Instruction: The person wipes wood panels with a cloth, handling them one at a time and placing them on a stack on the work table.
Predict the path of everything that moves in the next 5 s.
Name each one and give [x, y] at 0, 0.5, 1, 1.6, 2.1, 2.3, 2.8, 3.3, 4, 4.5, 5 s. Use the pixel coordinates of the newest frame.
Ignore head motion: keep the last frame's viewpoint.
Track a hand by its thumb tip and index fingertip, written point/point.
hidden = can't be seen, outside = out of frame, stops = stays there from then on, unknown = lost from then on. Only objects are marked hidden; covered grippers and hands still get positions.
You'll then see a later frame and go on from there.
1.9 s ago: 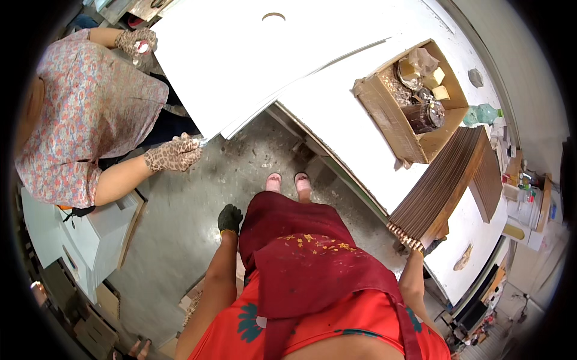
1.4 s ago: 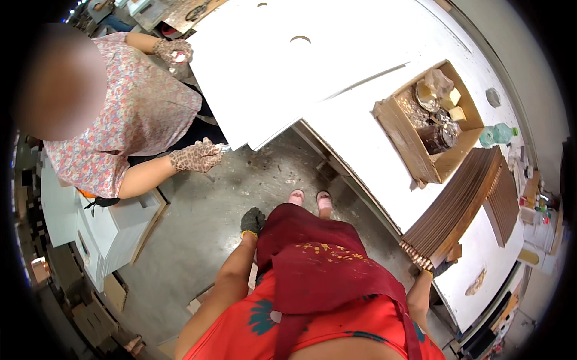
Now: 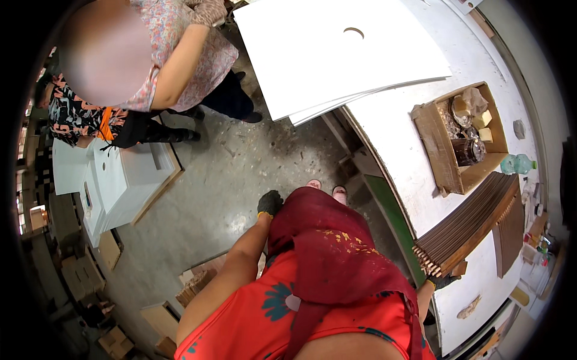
left hand: [279, 197]/[280, 197] [281, 196]/[280, 195] [283, 197]/[282, 195] [283, 195]/[281, 193] [283, 195]/[280, 192] [282, 192]/[280, 192] [276, 183]/[276, 187] [277, 184]/[276, 187] [278, 184]/[276, 188] [278, 190]/[277, 192] [287, 193]/[285, 192]

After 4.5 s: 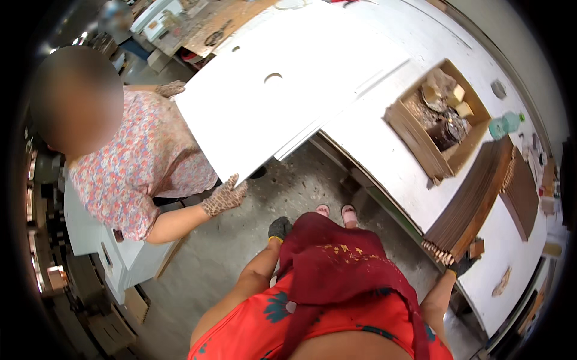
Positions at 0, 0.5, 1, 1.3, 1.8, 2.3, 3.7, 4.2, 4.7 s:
left hand: [286, 221]/[285, 224] [295, 222]/[293, 221] [291, 223]/[290, 222] [288, 218]/[288, 219] [286, 215]/[287, 220] [371, 167]/[360, 132] [394, 162]/[392, 138] [381, 156]/[386, 142] [384, 156]/[390, 145]

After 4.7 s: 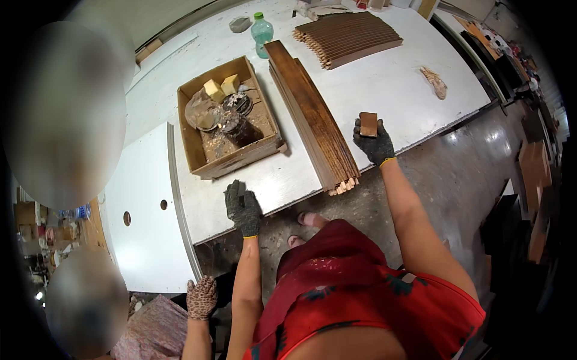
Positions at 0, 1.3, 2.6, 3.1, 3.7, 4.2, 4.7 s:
small brown sanding block: [368, 124] [353, 151] [426, 91] [425, 87] [401, 51] [437, 56] [447, 48]
narrow brown wood panel with dowels: [365, 52] [365, 52] [365, 52] [365, 52] [365, 54] [398, 51] [411, 48]
left hand: [247, 194]/[239, 184] [339, 216]/[335, 208] [369, 192]/[365, 190] [377, 65]/[374, 48] [376, 67]/[375, 49] [410, 57]/[406, 40] [420, 52]/[413, 35]
right hand: [381, 120]/[362, 117] [359, 149]/[344, 149] [430, 86]/[418, 86] [430, 82]/[416, 83] [406, 48]/[398, 47] [447, 62]/[425, 45] [449, 60]/[446, 39]

